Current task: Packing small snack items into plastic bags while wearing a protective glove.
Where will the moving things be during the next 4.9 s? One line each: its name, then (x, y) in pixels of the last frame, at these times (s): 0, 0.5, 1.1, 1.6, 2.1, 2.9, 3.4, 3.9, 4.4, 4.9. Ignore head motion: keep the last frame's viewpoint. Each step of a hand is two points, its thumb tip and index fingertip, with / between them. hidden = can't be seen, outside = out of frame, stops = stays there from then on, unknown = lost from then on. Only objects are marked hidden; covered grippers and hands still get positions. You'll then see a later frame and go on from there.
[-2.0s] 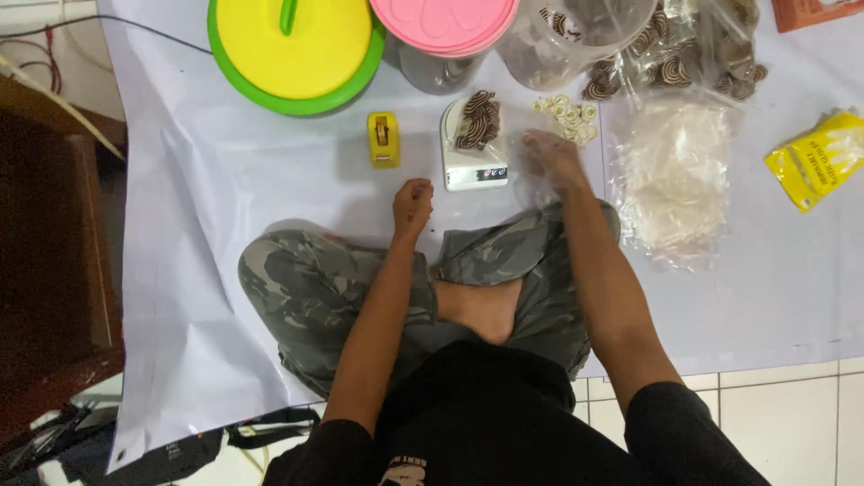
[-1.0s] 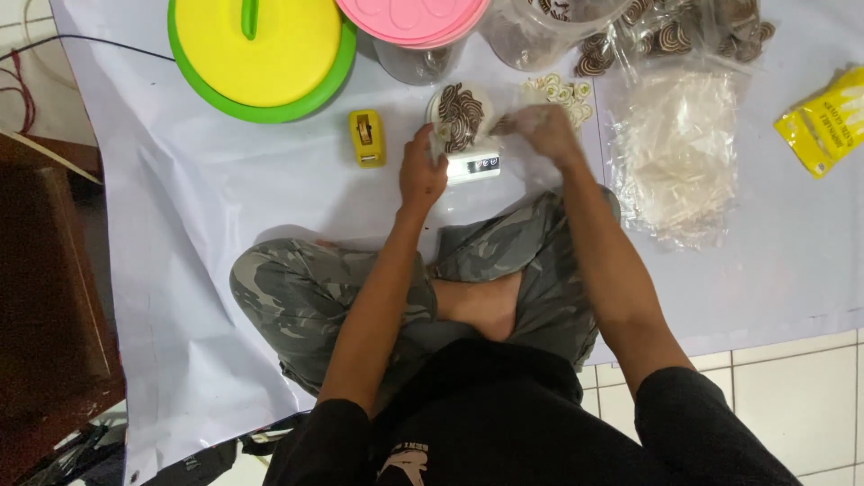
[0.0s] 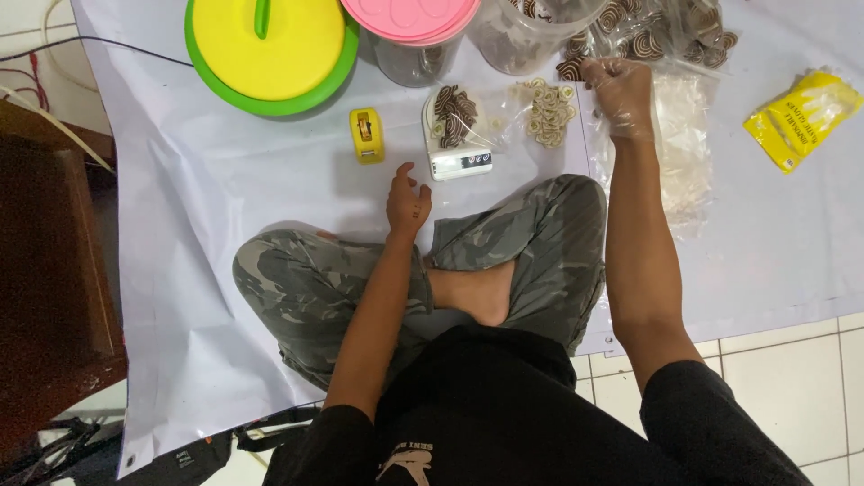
clear plastic bag of spiral snacks: (467, 117) (467, 117) (467, 124) (460, 124) (455, 125) (466, 119) (473, 116) (473, 116) (473, 116) (483, 105)
small brown snack piece: hidden hidden hidden hidden hidden (511, 121) (540, 127) hidden hidden hidden
left hand: (423, 190)/(410, 166) (422, 187)/(408, 166) (435, 153)/(426, 133) (440, 147)/(433, 130) (436, 147)/(429, 128) (426, 154)/(417, 124) (420, 175)/(403, 143) (417, 180)/(405, 149) (417, 178)/(404, 151) (416, 166)/(410, 149)
right hand: (586, 63)/(587, 75) (580, 60)/(577, 65) (525, 127)/(526, 119) (476, 139)/(473, 122) (472, 141)/(469, 135) (526, 125)/(524, 121) (550, 134)/(553, 130) (587, 72)/(586, 81) (555, 66)/(569, 61) (502, 90)/(501, 84)

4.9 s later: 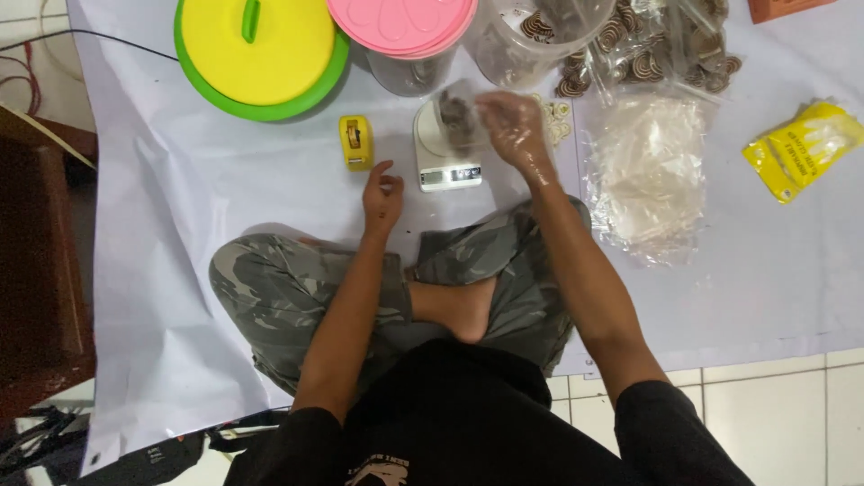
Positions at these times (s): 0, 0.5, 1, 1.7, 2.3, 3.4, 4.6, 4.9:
clear plastic bag of spiral snacks: (462, 121) (482, 195) (463, 216) (461, 214) (433, 202) (446, 232) (449, 197) (455, 191)
left hand: (398, 178)/(392, 161) (457, 233)/(462, 181) (440, 220)/(449, 221) (435, 225)/(442, 217) (379, 236)/(341, 164) (449, 201)/(440, 198) (368, 203)/(392, 188) (368, 202)/(394, 189)
right hand: (479, 108)/(478, 102) (481, 168)/(475, 148) (469, 213)/(468, 173) (491, 190)/(493, 151) (482, 213)/(478, 218) (461, 232)/(458, 223) (518, 221)/(494, 189) (528, 177)/(518, 190)

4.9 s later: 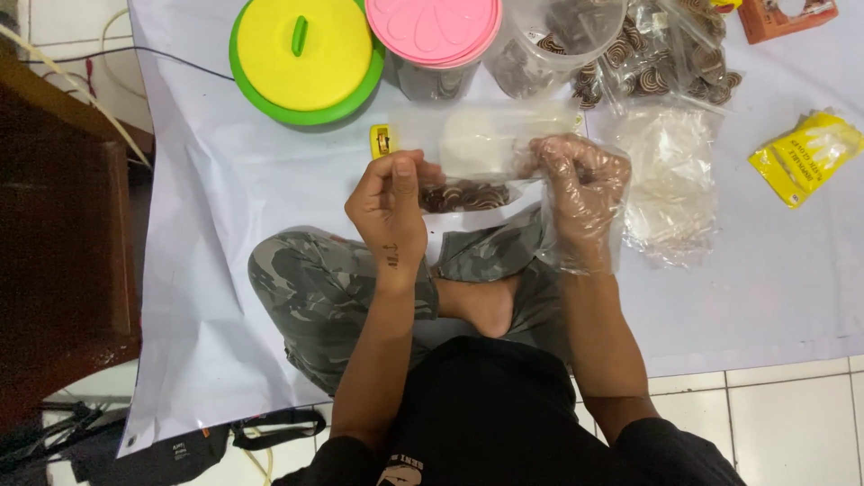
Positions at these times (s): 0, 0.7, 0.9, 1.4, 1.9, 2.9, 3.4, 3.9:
clear plastic bag of spiral snacks: (475, 162) (489, 146) (507, 153) (493, 204) (488, 164) (536, 119) (525, 154) (453, 221)
left hand: (400, 158)/(422, 155) (526, 204)/(494, 148) (488, 186)/(491, 161) (446, 199)/(487, 190) (439, 143)/(482, 129) (573, 267)/(560, 276) (484, 149)/(446, 73) (387, 158)/(399, 178)
right hand: (543, 142)/(533, 157) (516, 159)/(513, 160) (499, 194)/(507, 184) (790, 184)/(741, 80) (545, 156)/(534, 118) (576, 132)/(558, 125) (646, 157)/(608, 154) (767, 172)/(706, 50)

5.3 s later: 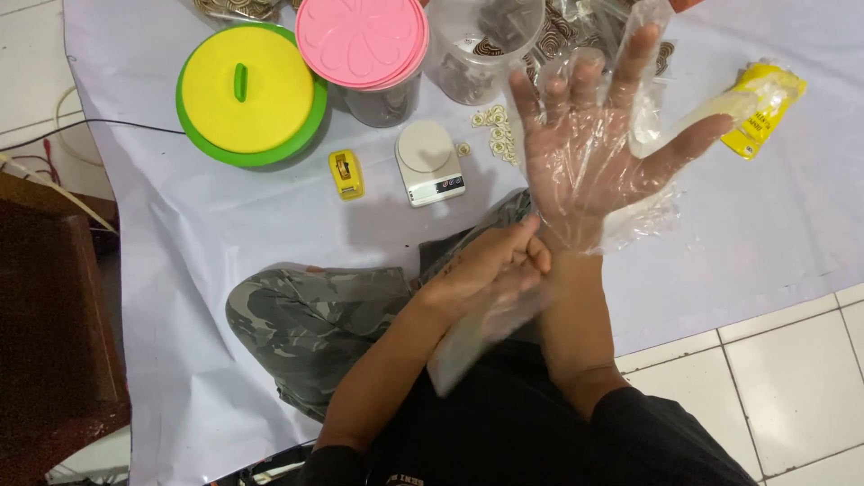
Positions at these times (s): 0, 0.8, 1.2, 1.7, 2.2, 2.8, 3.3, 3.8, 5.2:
clear plastic bag of spiral snacks: (483, 327) (503, 349) (502, 356) (438, 197) (474, 165) (450, 155) (441, 179) (433, 180) (427, 191)
left hand: (528, 220)/(543, 269) (563, 237)/(577, 267) (554, 253)/(562, 274) (329, 112)/(379, 135) (440, 137)/(443, 135) (407, 142)/(423, 140) (386, 163)/(403, 157) (396, 184)/(399, 168) (376, 174)/(385, 165)
right hand: (730, 120)/(652, 34) (741, 157)/(657, 68) (766, 153)/(727, 8) (508, 268)/(515, 155) (548, 111)/(526, 127) (502, 107)/(496, 106) (479, 139)/(478, 130) (482, 155)/(476, 146) (475, 155)/(477, 151)

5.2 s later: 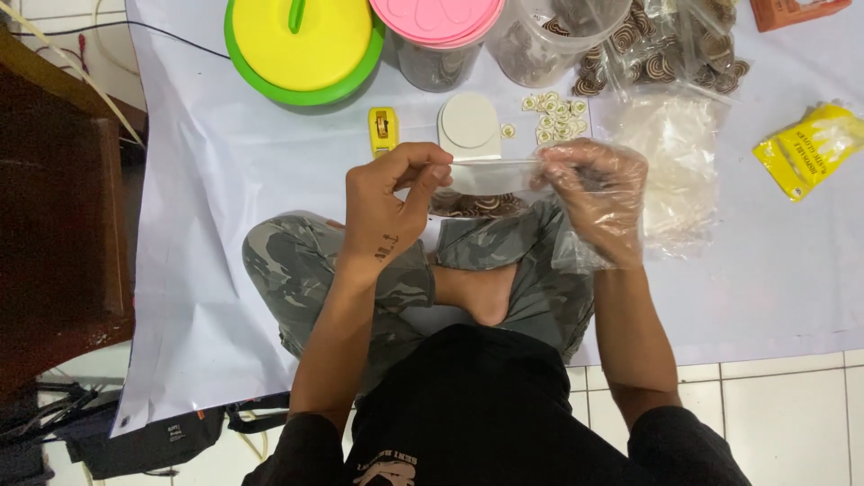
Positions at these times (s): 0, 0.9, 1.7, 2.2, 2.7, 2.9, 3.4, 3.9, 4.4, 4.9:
clear plastic bag of spiral snacks: (486, 189) (479, 244) (475, 259) (460, 212) (492, 193) (504, 209) (514, 206) (485, 191) (491, 206) (489, 196)
left hand: (439, 162)/(451, 155) (586, 261)/(571, 253) (566, 275)/(543, 303) (448, 169)/(468, 144) (473, 155)/(480, 145) (490, 200)/(493, 139) (492, 184)/(492, 185) (470, 161)/(467, 193) (462, 184)/(471, 171) (449, 172)/(477, 159)
right hand: (542, 161)/(544, 157) (660, 164)/(679, 67) (712, 167)/(666, 190) (536, 272)/(543, 177) (520, 196)/(519, 195) (536, 203)/(530, 196) (551, 198)/(539, 191) (505, 218)/(512, 165) (533, 193)/(524, 198) (526, 175)/(518, 155)

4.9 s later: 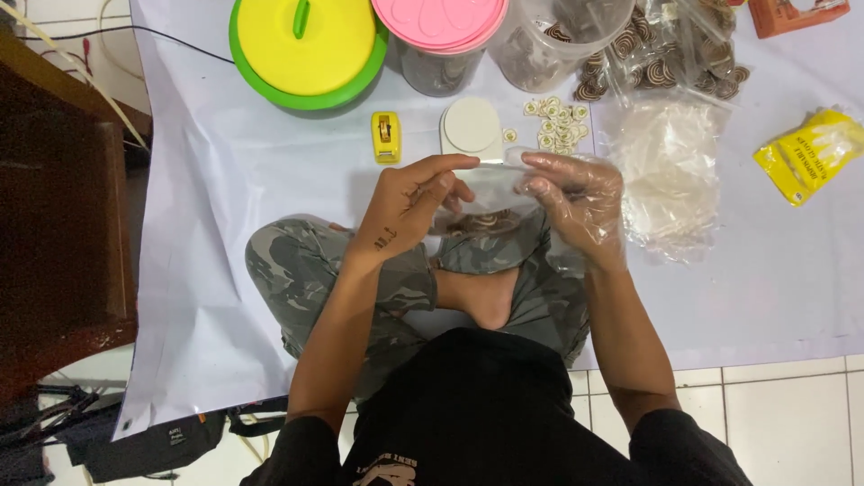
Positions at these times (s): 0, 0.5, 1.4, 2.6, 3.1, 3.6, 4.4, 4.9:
clear plastic bag of spiral snacks: (486, 200) (470, 174) (458, 178) (464, 179) (473, 182) (468, 173) (475, 250) (466, 253)
left hand: (446, 176)/(474, 162) (429, 153)/(448, 151) (427, 154)/(440, 149) (431, 158)/(438, 140) (434, 171)/(449, 157) (427, 152)/(445, 149) (557, 279)/(533, 228) (551, 263)/(527, 264)
right hand: (523, 178)/(516, 158) (508, 150)/(500, 148) (506, 170)/(501, 154) (510, 167)/(507, 155) (516, 166)/(508, 159) (515, 166)/(508, 155) (625, 167)/(587, 88) (610, 151)/(568, 120)

